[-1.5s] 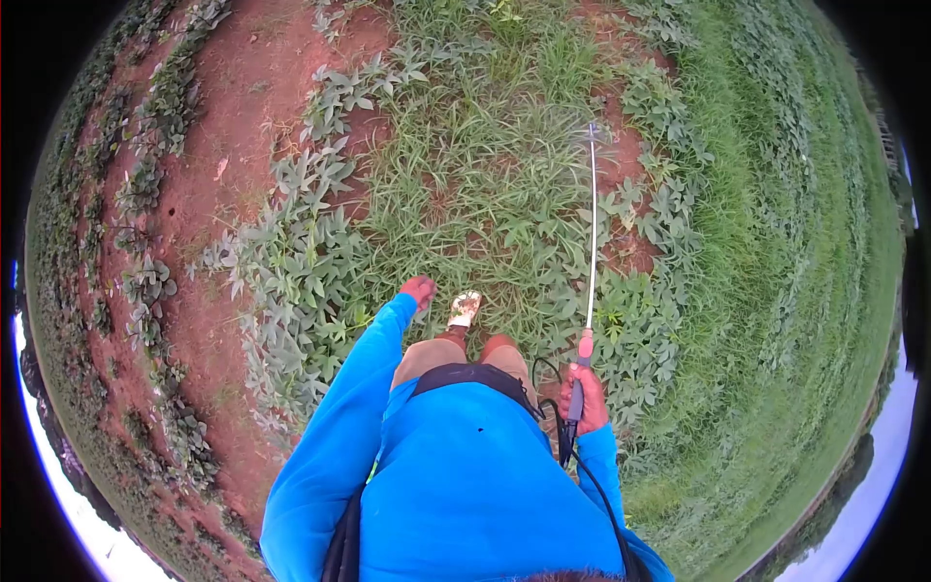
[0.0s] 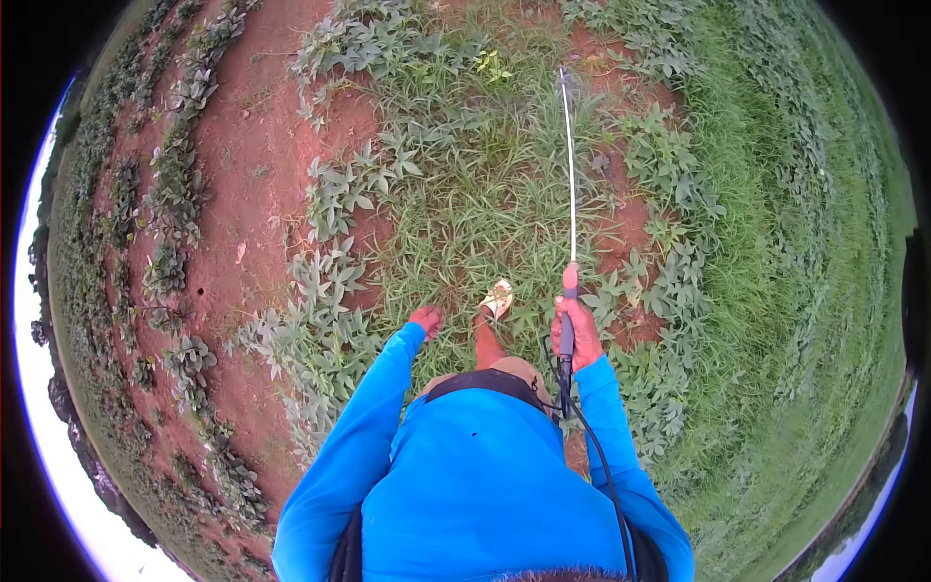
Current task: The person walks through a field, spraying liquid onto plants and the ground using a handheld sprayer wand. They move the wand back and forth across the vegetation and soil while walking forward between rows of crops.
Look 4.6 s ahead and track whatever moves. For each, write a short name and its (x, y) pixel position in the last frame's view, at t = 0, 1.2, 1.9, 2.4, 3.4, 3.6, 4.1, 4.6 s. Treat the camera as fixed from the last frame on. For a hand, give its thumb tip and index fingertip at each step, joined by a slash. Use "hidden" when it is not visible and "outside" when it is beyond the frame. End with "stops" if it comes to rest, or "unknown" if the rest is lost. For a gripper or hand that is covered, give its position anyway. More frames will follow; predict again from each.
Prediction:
handheld sprayer wand: (573, 240) (563, 95) outside outside outside outside outside outside
left hand: (439, 314)/(442, 318) (421, 214)/(421, 222) (404, 120)/(407, 128) (413, 118)/(418, 124) (428, 16)/(428, 24) (428, 15)/(427, 24) outside outside
right hand: (563, 300)/(565, 314) (555, 141)/(561, 158) (496, 4)/(492, 16) outside outside outside outside outside

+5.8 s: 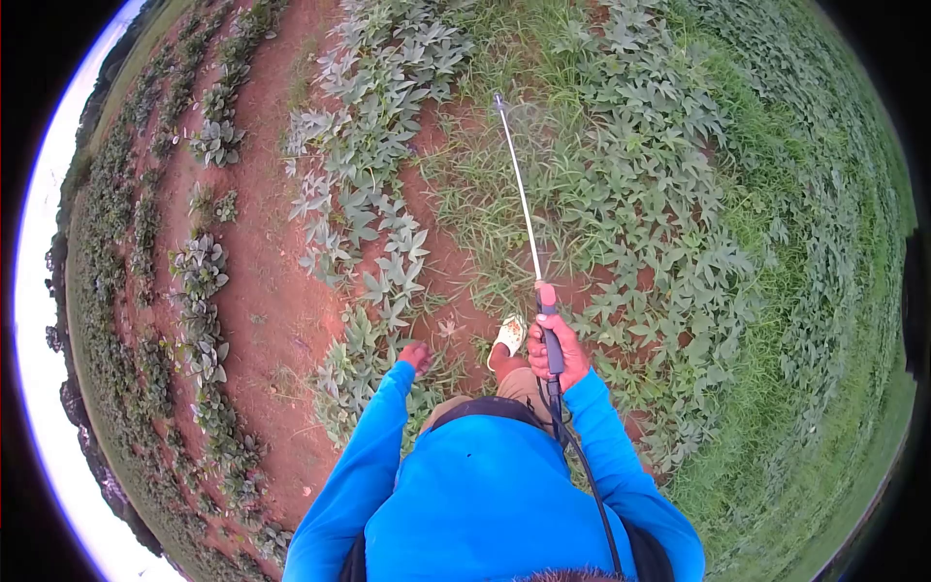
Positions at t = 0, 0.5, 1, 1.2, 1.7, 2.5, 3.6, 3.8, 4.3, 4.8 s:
handheld sprayer wand: (532, 247) (545, 170) (594, 94) (541, 49) (524, 6) outside outside outside outside outside
left hand: (425, 346)/(431, 352) (424, 295)/(428, 303) (445, 247)/(447, 255) (453, 181)/(457, 188) (435, 140)/(440, 146) (452, 71)/(454, 82) (481, 15)/(482, 24) outside/(491, 5) outside outside
right hand: (545, 316)/(543, 334) (550, 241)/(554, 259) (591, 143)/(592, 160) (563, 85)/(562, 100) (546, 27)/(548, 37) outside outside outside outside outside

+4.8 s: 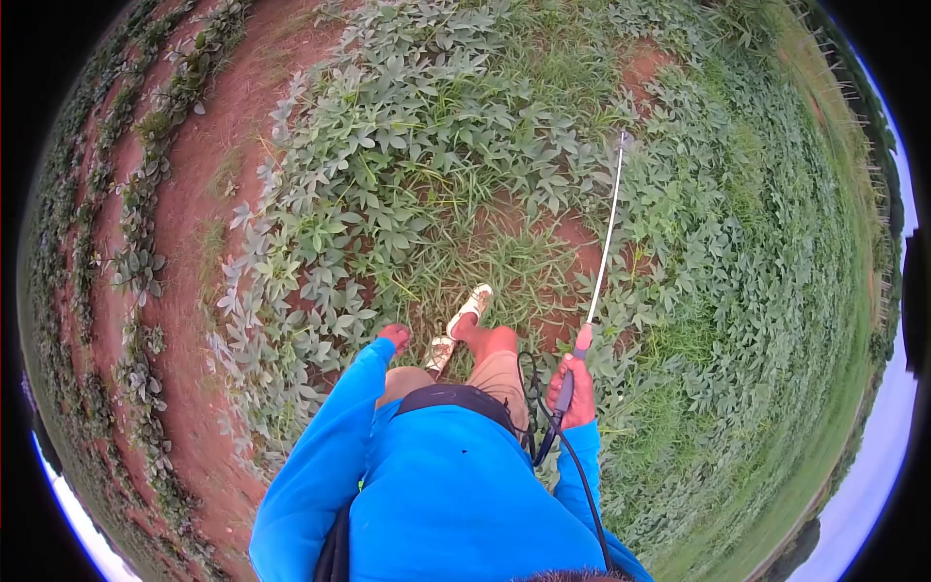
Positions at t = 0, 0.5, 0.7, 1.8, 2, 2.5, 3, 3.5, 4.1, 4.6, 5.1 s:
handheld sprayer wand: (598, 288) (539, 163) (553, 126) (639, 83) (615, 39) (628, 9) (689, 42) outside outside outside outside
left hand: (407, 333)/(409, 336) (434, 259)/(434, 264) (459, 209)/(457, 217) (516, 151)/(514, 159) (526, 133)/(523, 141) (527, 84)/(527, 92) (535, 86)/(533, 95) (527, 43)/(528, 50) outside outside/(524, 4) outside
right hand: (570, 358)/(566, 372) (576, 240)/(573, 256) (590, 202)/(586, 217) (656, 129)/(655, 144) (644, 80)/(645, 92) (656, 38)/(658, 48) (692, 61)/(694, 69) outside outside outside outside

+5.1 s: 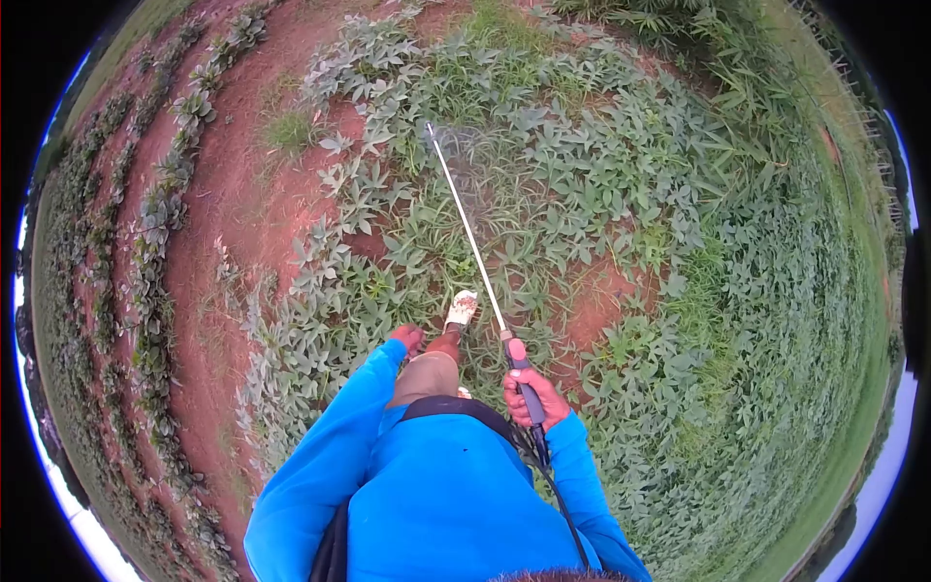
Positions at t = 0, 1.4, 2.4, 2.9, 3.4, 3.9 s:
handheld sprayer wand: (490, 292) (549, 98) (615, 30) outside outside outside
left hand: (420, 333)/(422, 337) (435, 225)/(436, 232) (454, 90)/(455, 98) (465, 76)/(465, 84) (467, 28)/(469, 35) (466, 31)/(468, 37)
right hand: (517, 372)/(518, 387) (563, 143)/(564, 159) (604, 46)/(602, 56) (575, 5)/(576, 11) outside outside

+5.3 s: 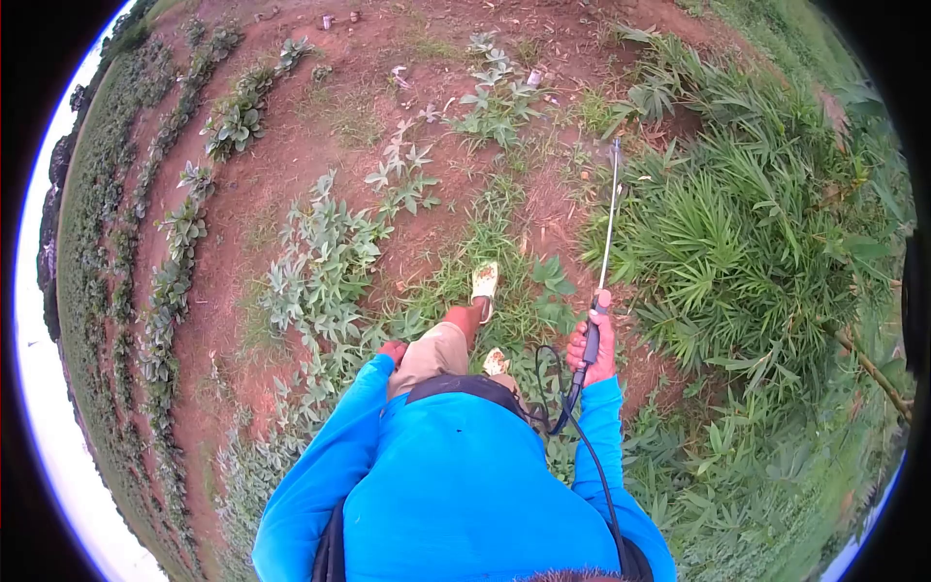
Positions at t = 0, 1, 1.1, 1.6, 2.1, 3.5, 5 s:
handheld sprayer wand: (605, 263) (527, 83) (508, 94) (496, 81) (453, 4) outside outside
left hand: (407, 344)/(406, 348) (414, 221)/(419, 226) (415, 231)/(419, 235) (423, 189)/(428, 196) (406, 109)/(411, 114) (321, 95)/(327, 98) (309, 48)/(316, 52)
right hand: (595, 312)/(587, 330) (579, 111)/(569, 130) (566, 115)/(563, 135) (560, 62)/(574, 69) outside/(508, 5) outside outside

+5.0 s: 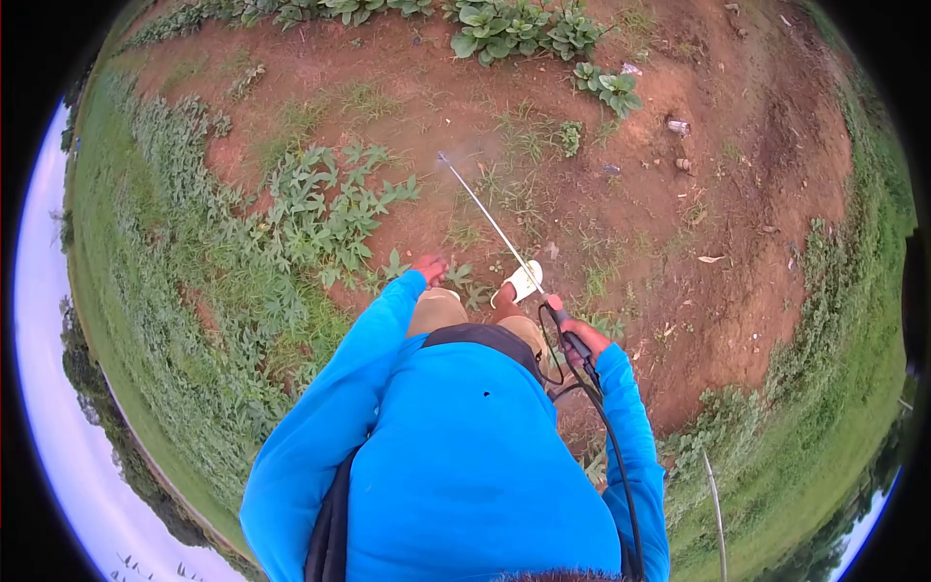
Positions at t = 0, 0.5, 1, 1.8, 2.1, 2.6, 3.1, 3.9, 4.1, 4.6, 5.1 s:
handheld sprayer wand: (527, 269) (435, 238) (430, 103) (303, 224) (304, 211) (352, 77) (383, 42) (265, 88) (227, 128) (227, 115) (241, 62)
left hand: (446, 264)/(446, 268) (428, 272)/(430, 275) (408, 220)/(414, 223) (391, 244)/(398, 243) (388, 230)/(397, 233) (360, 188)/(365, 190) (335, 161)/(340, 160) (303, 158)/(308, 159) (295, 160)/(300, 160) (299, 167)/(305, 167) (294, 159)/(298, 159)
right hand: (564, 325)/(565, 337) (501, 265)/(509, 272) (472, 135)/(479, 146) (326, 177)/(337, 174) (328, 166)/(338, 164) (389, 66)/(398, 67) (417, 29)/(425, 31) (285, 69)/(292, 68) (240, 109)/(247, 107) (240, 97)/(245, 95) (253, 57)/(258, 58)

